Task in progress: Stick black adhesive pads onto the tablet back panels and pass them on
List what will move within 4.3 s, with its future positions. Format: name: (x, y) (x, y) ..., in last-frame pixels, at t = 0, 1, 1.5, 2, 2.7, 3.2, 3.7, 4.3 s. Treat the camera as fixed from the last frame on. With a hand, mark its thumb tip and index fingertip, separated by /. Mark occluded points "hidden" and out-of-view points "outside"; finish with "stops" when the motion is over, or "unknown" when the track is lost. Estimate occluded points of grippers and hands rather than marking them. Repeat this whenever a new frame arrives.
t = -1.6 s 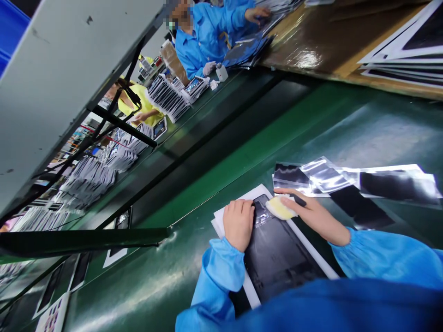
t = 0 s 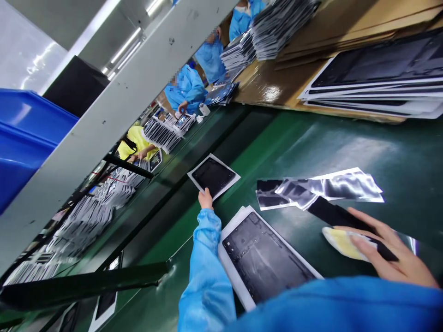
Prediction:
black tablet back panel on white sheet: (213, 176) (205, 186) stops
yellow and white wiping pad: (347, 243) (360, 283) hidden hidden (269, 227) (256, 223) (255, 226) (254, 226)
black adhesive pad: hidden (348, 232) (297, 219) (278, 241) (246, 230) (245, 234) stops
short clear liner with black pad: (329, 212) (293, 211) (289, 216) stops
left hand: (206, 184)/(205, 186) (359, 254)/(333, 214) (301, 224)/(315, 216) (264, 240)/(270, 228) (235, 235)/(236, 228) (233, 236)/(236, 233) stops
right hand: (359, 238)/(343, 218) (351, 273)/(334, 263) unknown

